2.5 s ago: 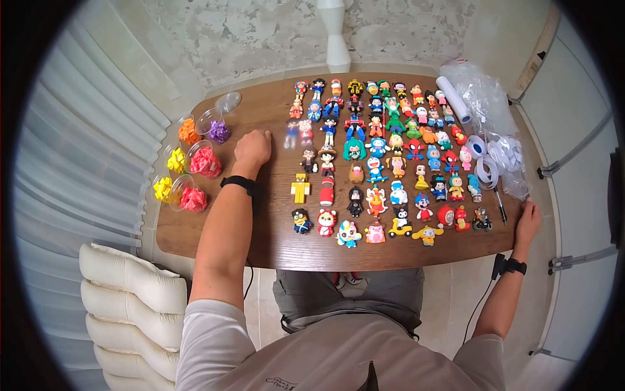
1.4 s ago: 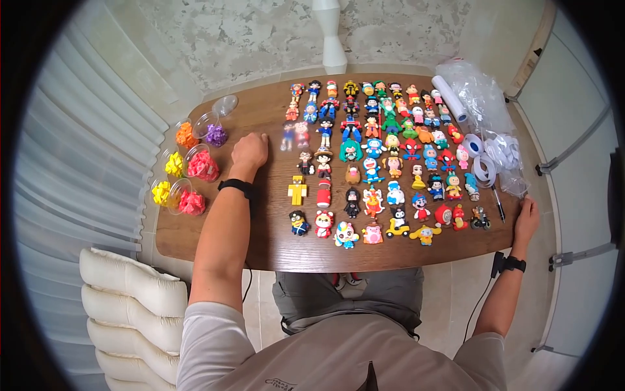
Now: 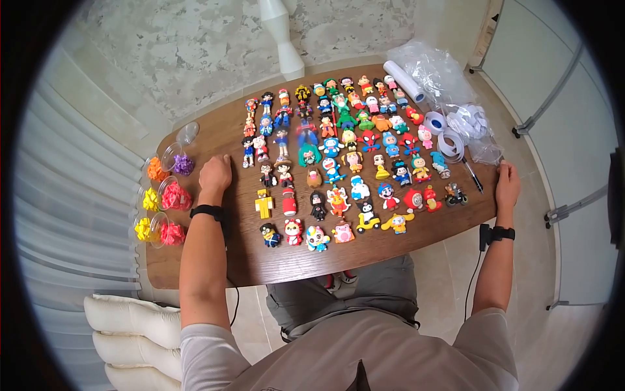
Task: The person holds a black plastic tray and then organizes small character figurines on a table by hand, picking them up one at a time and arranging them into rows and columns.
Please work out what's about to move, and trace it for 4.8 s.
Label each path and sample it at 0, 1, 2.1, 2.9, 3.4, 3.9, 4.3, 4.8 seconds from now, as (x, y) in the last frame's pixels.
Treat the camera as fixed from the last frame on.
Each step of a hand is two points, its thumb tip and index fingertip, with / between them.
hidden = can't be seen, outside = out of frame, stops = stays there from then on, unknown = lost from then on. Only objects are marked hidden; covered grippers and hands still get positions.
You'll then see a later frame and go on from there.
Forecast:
left hand: (228, 155)/(223, 162) (229, 157)/(224, 163) (376, 94)/(384, 86) (378, 92)/(384, 85) (365, 93)/(367, 81) (332, 130)/(335, 121) (373, 117)/(378, 106) (383, 116)/(388, 111)

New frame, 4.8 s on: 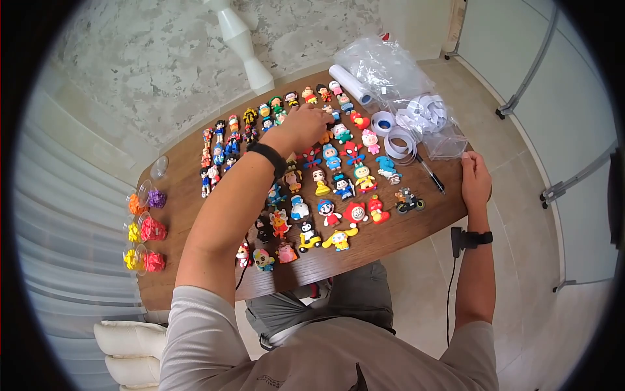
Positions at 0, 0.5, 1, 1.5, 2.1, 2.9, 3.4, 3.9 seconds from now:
left hand: (322, 128)/(329, 121) (319, 124)/(330, 116) (319, 123)/(327, 115) (330, 127)/(331, 116) (344, 134)/(350, 118) (354, 131)/(360, 119) (369, 141)/(370, 130) (381, 167)/(383, 159)

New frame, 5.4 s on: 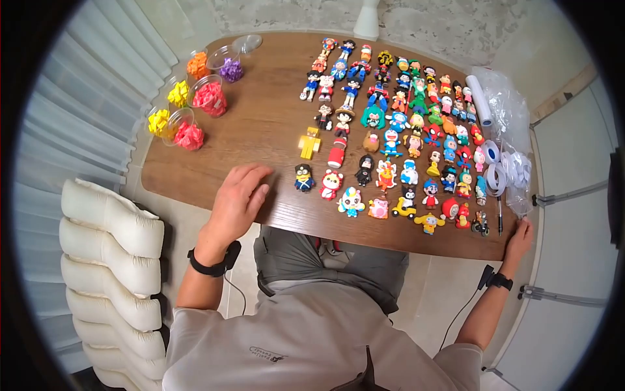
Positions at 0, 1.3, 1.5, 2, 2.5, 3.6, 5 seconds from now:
left hand: (269, 189)/(271, 170) (303, 192)/(304, 162) (296, 189)/(299, 155) (314, 133)/(326, 116) (314, 130)/(329, 112) (309, 129)/(325, 112) (306, 127)/(324, 113)

